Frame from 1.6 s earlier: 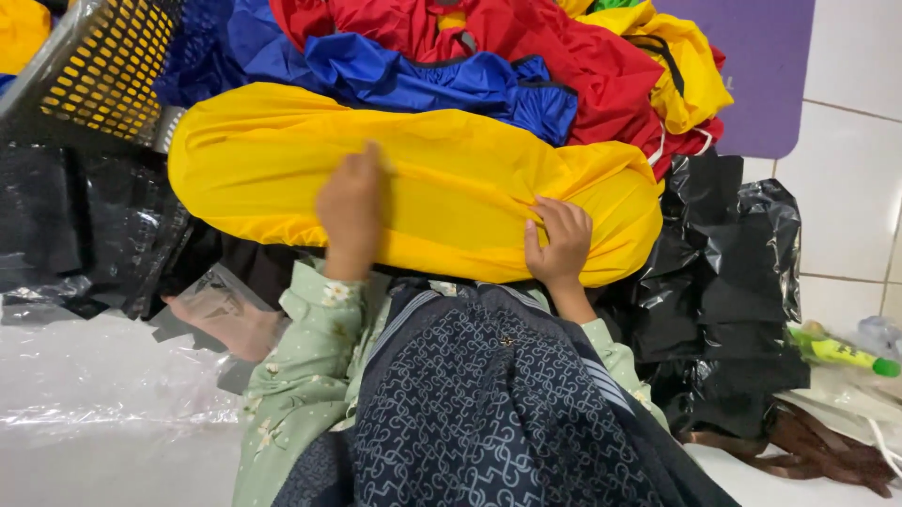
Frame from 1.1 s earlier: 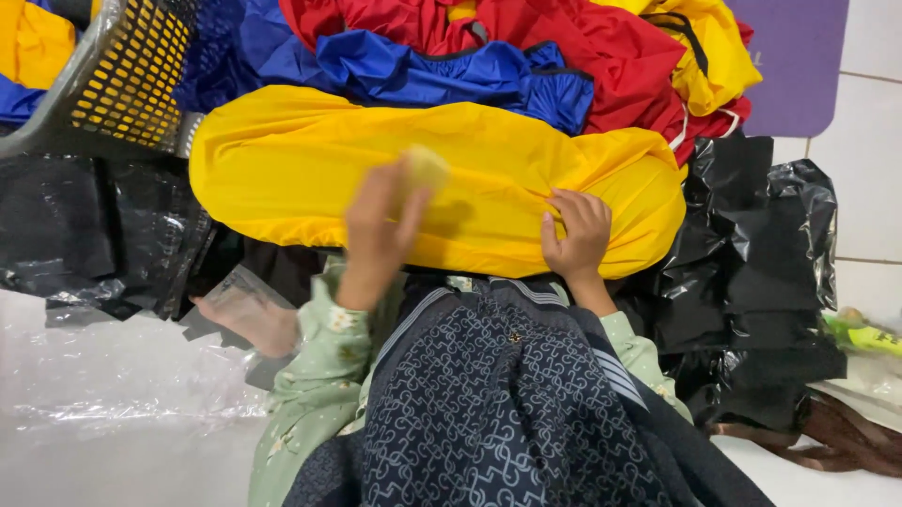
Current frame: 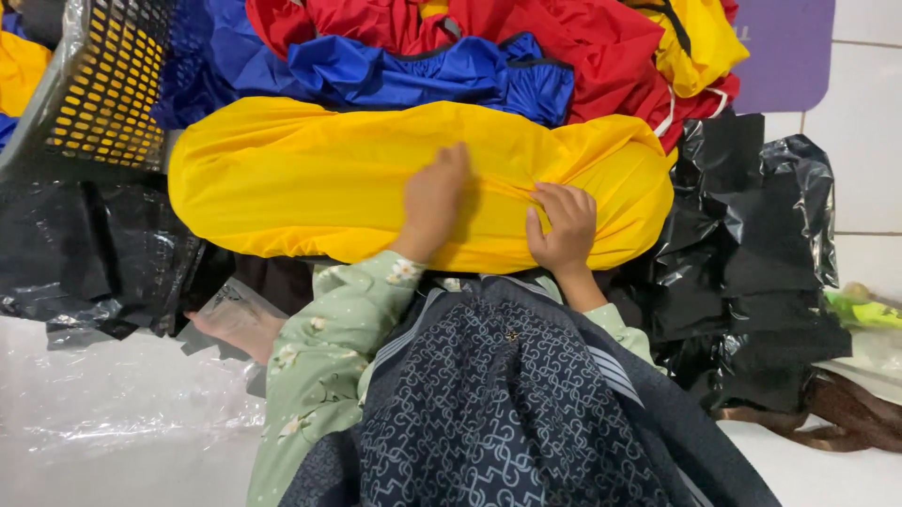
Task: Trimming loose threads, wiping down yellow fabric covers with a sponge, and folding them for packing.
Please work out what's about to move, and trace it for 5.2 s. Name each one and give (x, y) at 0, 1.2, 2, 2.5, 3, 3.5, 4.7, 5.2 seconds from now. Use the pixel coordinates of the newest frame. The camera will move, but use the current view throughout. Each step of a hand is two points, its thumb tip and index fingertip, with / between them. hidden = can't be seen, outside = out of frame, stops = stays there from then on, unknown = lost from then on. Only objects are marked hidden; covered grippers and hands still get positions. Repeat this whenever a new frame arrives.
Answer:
yellow fabric seat cover: (420, 183) (435, 185) (427, 193) (431, 190) (439, 176) (428, 183) (436, 175) (444, 182)
small yellow sponge: hidden (343, 152) (650, 152) (600, 166) (383, 209) (701, 121) (643, 185) (559, 207)
left hand: (442, 177)/(447, 154) (355, 167)/(323, 139) (330, 167)/(304, 126) (323, 138)/(307, 128) (311, 128)/(298, 126) (317, 136)/(300, 124) (154, 197)/(205, 186) (173, 193)/(215, 182)
right hand: (530, 205)/(529, 194) (524, 196)/(529, 172) (643, 182)/(667, 159) (604, 183)/(608, 161) (413, 206)/(399, 183) (693, 123)/(707, 116) (640, 207)/(657, 181) (575, 214)/(586, 191)

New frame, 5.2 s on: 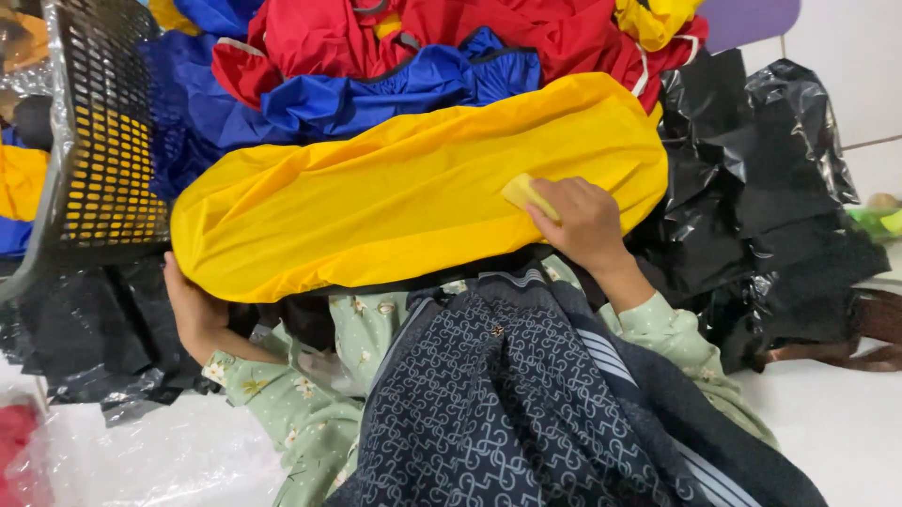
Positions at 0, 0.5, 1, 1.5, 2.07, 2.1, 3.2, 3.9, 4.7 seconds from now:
yellow fabric seat cover: (419, 193) (404, 204) (407, 192) (410, 190) (398, 182) (397, 180) (480, 144) (454, 167) (350, 204)
small yellow sponge: (527, 196) (571, 179) (562, 171) (564, 171) (561, 172) (562, 173) (681, 78) (685, 51) (607, 166)
left hand: (159, 259)/(199, 240) (138, 228)/(177, 216) (151, 242)/(185, 232) (154, 269)/(184, 259) (120, 249)/(121, 234) (118, 242)/(122, 230) (312, 250)/(299, 214) (235, 261)/(224, 275) (71, 289)/(55, 263)
right hand: (544, 198)/(549, 175) (572, 181)/(587, 160) (558, 176)/(571, 155) (561, 175)/(574, 154) (559, 180)/(574, 155) (559, 180)/(573, 155) (678, 95)/(697, 63) (679, 85)/(674, 77) (600, 154)/(568, 178)

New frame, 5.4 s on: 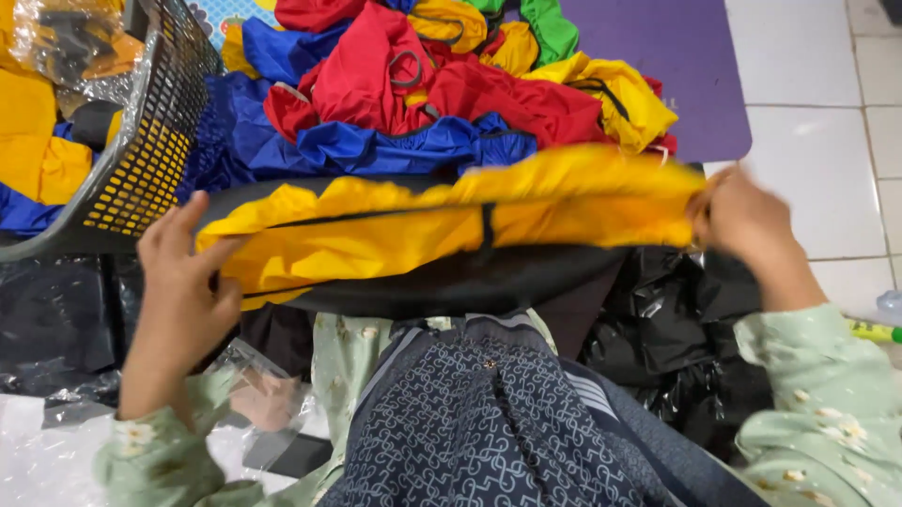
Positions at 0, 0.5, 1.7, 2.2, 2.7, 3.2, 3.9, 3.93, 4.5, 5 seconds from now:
yellow fabric seat cover: (451, 223) (420, 258) (393, 206) (400, 128) (391, 198) (389, 202) (376, 224) (371, 223) (385, 228) (372, 227)
small yellow sponge: hidden hidden (751, 196) (690, 241) (632, 309) (542, 234) (585, 236) (599, 230) (627, 209) (547, 206)
left hand: (214, 279)/(224, 242) (93, 291)/(65, 246) (52, 209)/(80, 193) (79, 249)/(80, 258) (207, 278)/(187, 287) (483, 264)/(500, 245) (457, 284)/(463, 273) (447, 287)/(454, 270) (434, 287)/(433, 283) (431, 287)/(436, 287)
right hand: (709, 207)/(724, 190) (779, 208)/(771, 197) (746, 185)/(743, 167) (706, 214)/(725, 205) (619, 298)/(614, 267) (551, 241)/(562, 214) (583, 249)/(597, 223) (598, 241)/(614, 214) (611, 218)/(631, 199) (542, 221)/(554, 195)

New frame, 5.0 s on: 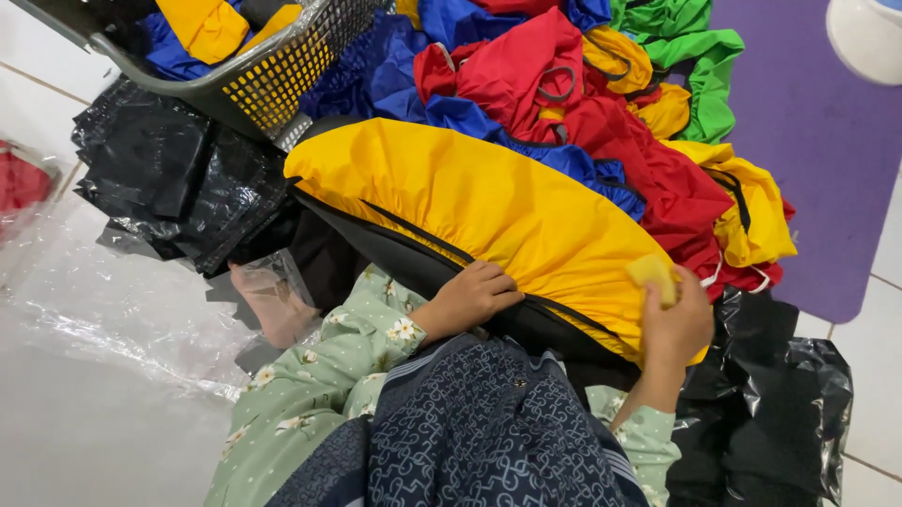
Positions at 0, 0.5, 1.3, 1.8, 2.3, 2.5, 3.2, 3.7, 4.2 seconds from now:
small yellow sponge: (653, 277) (632, 245) (524, 248) (513, 263) (491, 243) (365, 151) (295, 143) (252, 105) hidden
left hand: (518, 295)/(520, 296) (522, 295)/(524, 296) (525, 298)/(527, 298) (501, 248)/(508, 238) (479, 230)/(473, 213) (354, 149)/(349, 150) (315, 150)/(285, 131) (273, 122)/(249, 97) (473, 165)/(476, 160)
right hand: (639, 288)/(665, 271) (615, 257)/(638, 242) (518, 254)/(542, 240) (500, 284)/(537, 273) (489, 283)/(509, 284) (490, 283)/(509, 287) (495, 277)/(512, 278) stops

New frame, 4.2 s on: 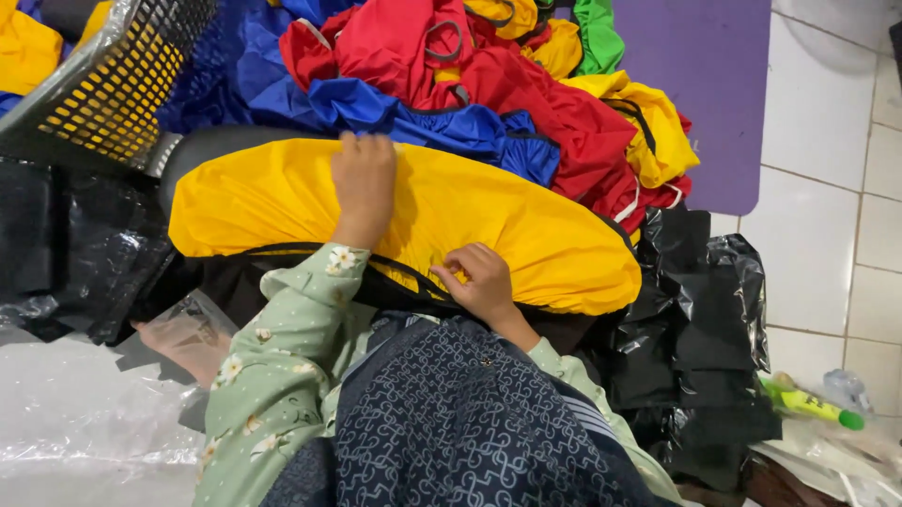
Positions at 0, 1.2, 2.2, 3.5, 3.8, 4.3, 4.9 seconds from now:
yellow fabric seat cover: (411, 214) (438, 222) (411, 218) (424, 193) (424, 188) (414, 190) (409, 193)
small yellow sponge: hidden (538, 348) (523, 289) (510, 256) (574, 226) (547, 207) (496, 222)
left hand: (384, 158)/(385, 151) (539, 353)/(528, 327) (522, 297)/(508, 276) (506, 256)/(496, 248) (516, 291)/(513, 243) (498, 292)/(497, 262) (231, 168)/(223, 185)
right hand: (434, 264)/(447, 265) (635, 303)/(652, 297) (496, 272)/(498, 231) (521, 274)/(526, 239) (572, 237)/(595, 244) (543, 216)/(553, 204) (488, 232)/(501, 213)

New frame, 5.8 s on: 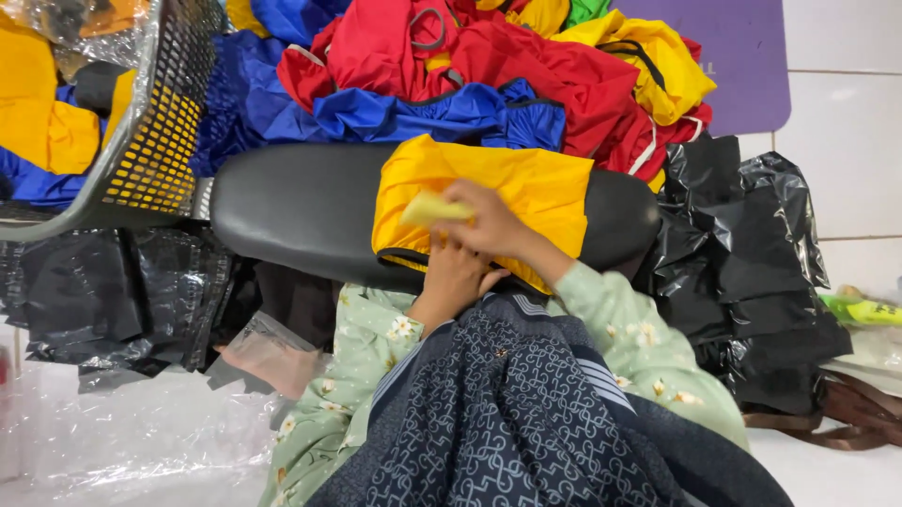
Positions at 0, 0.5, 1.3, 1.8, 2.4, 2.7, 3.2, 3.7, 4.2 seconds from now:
yellow fabric seat cover: (486, 197) (488, 194) (482, 205) (464, 196) (468, 209) (475, 201) (475, 209) (471, 198) (461, 164)
small yellow sponge: (434, 210) (449, 199) (567, 267) (458, 228) (557, 166) (479, 221) (572, 204) (537, 151) (594, 165)
left hand: (510, 272)/(494, 242) (516, 266)/(497, 236) (518, 289)/(510, 254) (476, 284)/(463, 277) (470, 287)/(472, 246) (459, 292)/(465, 253) (418, 193)/(407, 176) (418, 201)/(385, 190) (430, 236)/(418, 245)
right hand: (449, 212)/(450, 196) (461, 202)/(463, 188) (567, 269)/(567, 265) (462, 231)/(453, 229) (546, 179)/(559, 181) (483, 225)/(496, 223) (567, 205)/(574, 214) (528, 157)/(543, 166) (586, 170)/(598, 186)

